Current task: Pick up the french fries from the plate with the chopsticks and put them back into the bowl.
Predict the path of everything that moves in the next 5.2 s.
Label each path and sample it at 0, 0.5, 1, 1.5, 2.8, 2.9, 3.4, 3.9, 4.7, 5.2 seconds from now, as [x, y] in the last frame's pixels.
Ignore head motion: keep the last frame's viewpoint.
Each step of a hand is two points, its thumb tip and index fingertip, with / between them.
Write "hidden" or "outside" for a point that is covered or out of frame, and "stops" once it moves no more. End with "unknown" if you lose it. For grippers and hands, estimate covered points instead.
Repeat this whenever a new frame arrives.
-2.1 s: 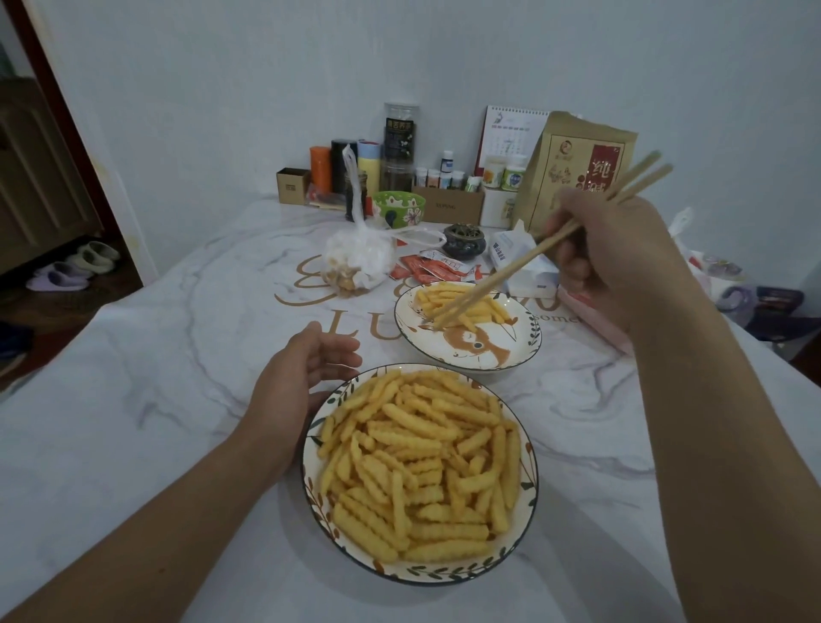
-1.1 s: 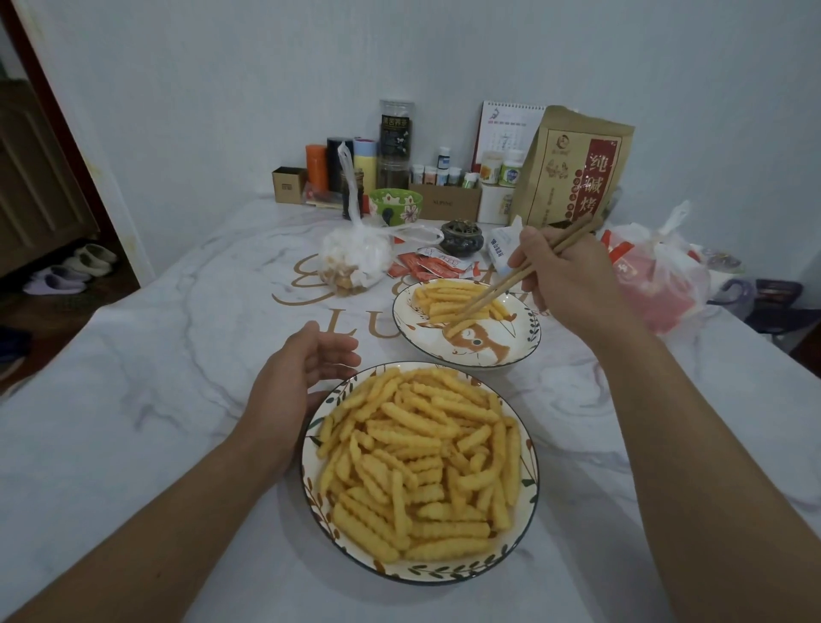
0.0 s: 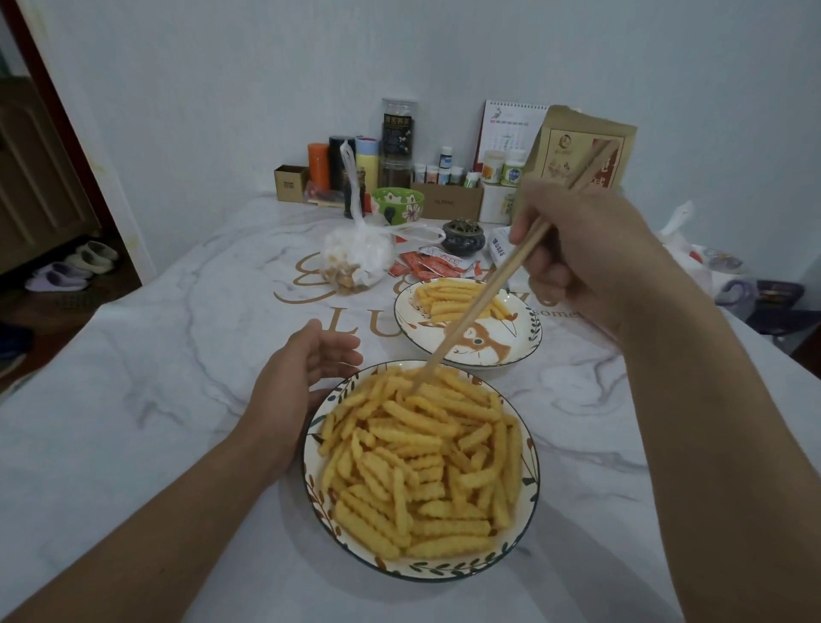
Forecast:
pair of wooden chopsticks: [511, 265] [561, 217] [532, 270] [534, 270] [502, 265] [531, 233] [538, 276] [532, 253] [481, 284] [548, 257]
long thick crinkle-cut fry: hidden hidden [463, 316] [463, 320] [463, 328] [463, 328] [463, 326] [422, 330] [406, 445] [406, 445]
right hand: [523, 182]/[516, 239] [568, 166]/[544, 209] [531, 234]/[517, 266] [532, 230]/[518, 270] [494, 202]/[492, 255] [531, 187]/[521, 230] [540, 246]/[528, 276] [561, 191]/[535, 237] [468, 199]/[472, 266] [558, 210]/[531, 255]

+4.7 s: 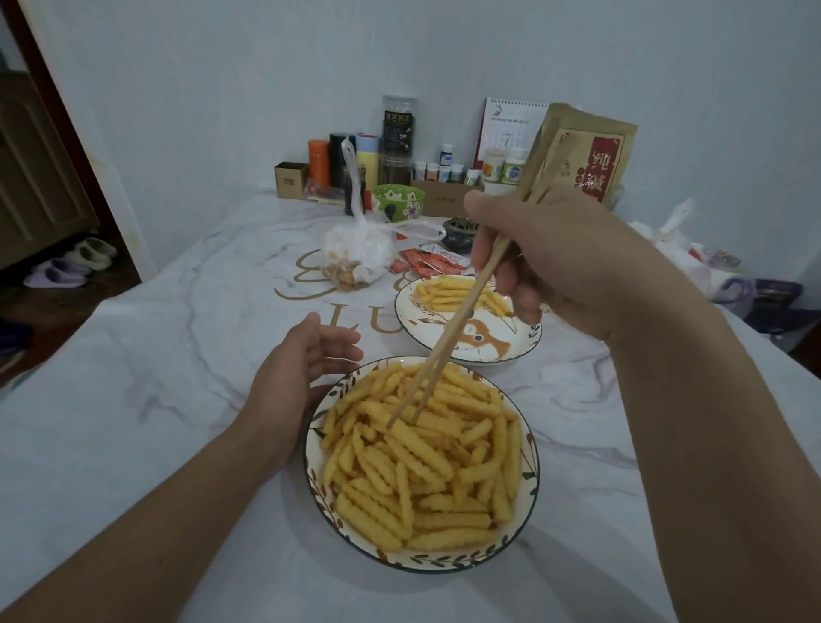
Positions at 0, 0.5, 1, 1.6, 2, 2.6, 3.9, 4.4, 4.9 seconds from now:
pair of wooden chopsticks: [482, 280] [549, 254] [529, 268] [556, 252] [510, 259] [551, 270] [577, 237] [565, 257] [515, 267]
short crinkle-cut fry: hidden hidden [495, 304] [457, 349] [418, 375] [412, 372] stops
medium crinkle-cut fry: hidden hidden hidden hidden [502, 307] [502, 307] [502, 307] [488, 326] [417, 406]
right hand: [469, 196]/[473, 262] [559, 207]/[532, 252] [530, 237]/[509, 266] [581, 177]/[547, 244] [513, 189]/[493, 259] [557, 232]/[544, 265] [577, 194]/[556, 232] [586, 204]/[557, 252] [514, 194]/[511, 254]

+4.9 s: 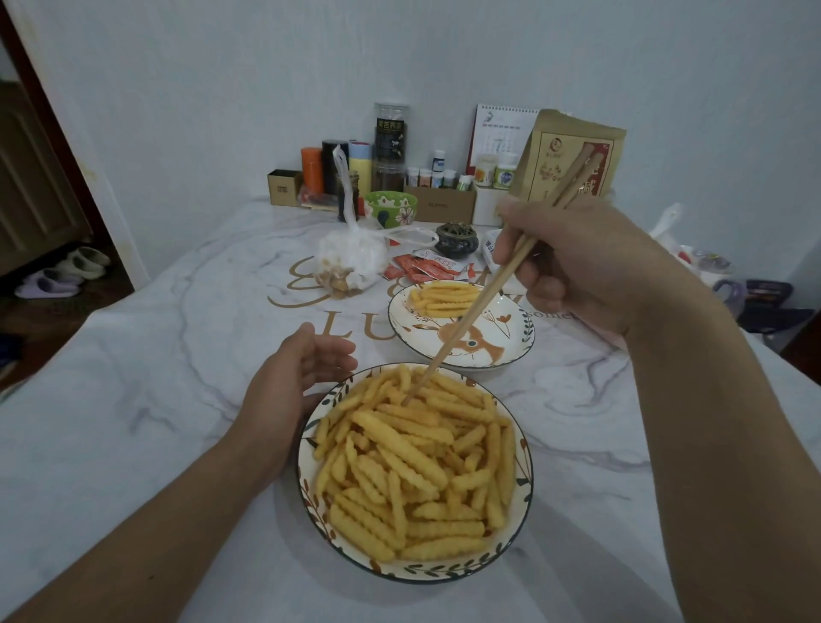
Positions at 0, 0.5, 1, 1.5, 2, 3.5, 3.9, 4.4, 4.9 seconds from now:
pair of wooden chopsticks: [504, 274] [541, 259] [531, 275] [526, 277] [613, 281] [519, 283] [548, 273] [639, 315] [638, 322]
golden crinkle-cut fry: hidden [448, 312] [448, 312] [448, 311] [465, 351] [458, 450] stops
long thin crinkle-cut fry: hidden hidden hidden hidden hidden hidden [443, 303] [493, 393] [513, 466]
right hand: [502, 202]/[501, 260] [553, 212]/[530, 253] [540, 236]/[517, 271] [536, 237]/[514, 270] [672, 201]/[610, 263] [529, 246]/[510, 278] [575, 230]/[538, 267] [707, 225]/[650, 293] [666, 222]/[631, 302]

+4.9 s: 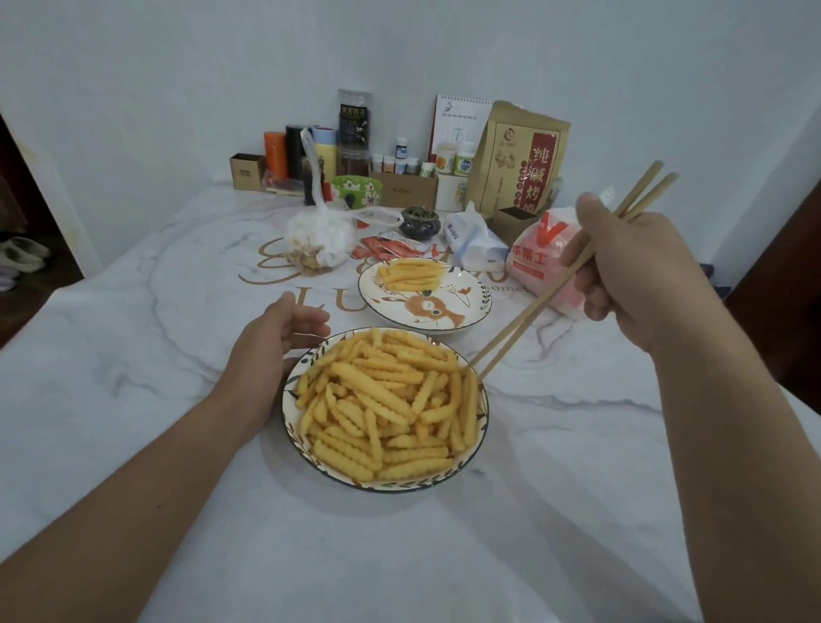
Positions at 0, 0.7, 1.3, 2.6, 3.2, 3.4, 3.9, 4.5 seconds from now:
pair of wooden chopsticks: [568, 274] [487, 283] [504, 285] [504, 281] [511, 276] [530, 266] [526, 246] [489, 253]
long curved crinkle-cut fry: hidden [412, 277] [425, 291] [460, 397] stops
right hand: [588, 191]/[562, 257] [502, 258]/[482, 278] [529, 254]/[498, 280] [524, 262]/[504, 277] [541, 239]/[508, 269] [570, 233]/[545, 254] [558, 205]/[536, 229] [504, 226]/[486, 247]

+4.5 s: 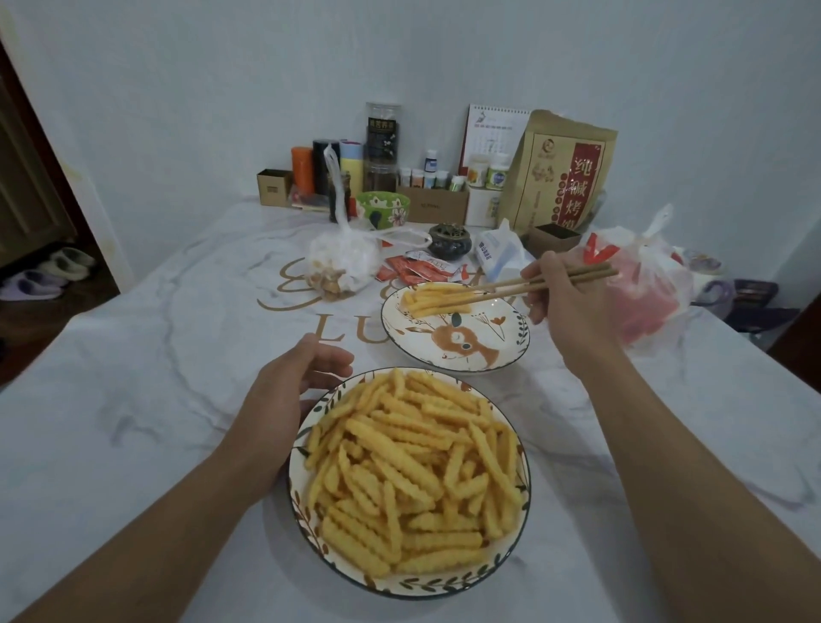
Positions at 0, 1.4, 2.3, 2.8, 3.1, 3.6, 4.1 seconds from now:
pair of wooden chopsticks: [529, 285] [548, 291] [516, 285] [543, 268] [565, 252] [544, 270] [559, 254]
slender crinkle-cut fry: [439, 306] [463, 399] stops
pale crinkle-cut fry: hidden hidden hidden [443, 301] [443, 301] [446, 304] [434, 404]
right hand: [547, 254]/[525, 278] [584, 216]/[569, 263] [533, 258]/[512, 281] [584, 226]/[541, 260] [592, 205]/[555, 243] [589, 217]/[546, 259] [582, 187]/[566, 234]

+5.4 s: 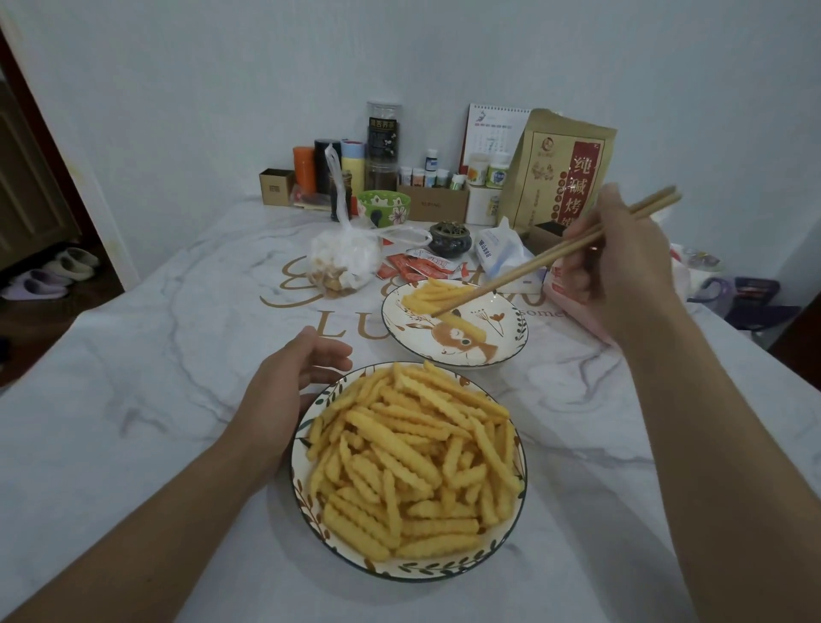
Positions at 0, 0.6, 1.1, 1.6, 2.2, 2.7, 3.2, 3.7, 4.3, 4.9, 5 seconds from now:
pair of wooden chopsticks: [555, 254] [525, 252] [486, 291] [513, 258] [536, 254] [511, 281] [530, 279] [550, 246] [509, 271] [521, 283] [522, 284]
yellow crinkle-cut fry: [459, 325] [432, 410] [432, 410] [432, 410] [432, 410] [432, 410] [432, 410] [432, 410] hidden hidden hidden
thick crinkle-cut fry: hidden hidden hidden hidden hidden hidden [435, 312] [436, 306] [415, 416] stops
right hand: [610, 185]/[571, 234] [547, 211]/[525, 240] [494, 257]/[476, 287] [557, 201]/[526, 242] [553, 221]/[537, 246] [529, 254]/[508, 274] [535, 240]/[515, 265] [594, 182]/[554, 231] [517, 180]/[521, 238] [525, 253]/[516, 283] [527, 254]/[521, 286]

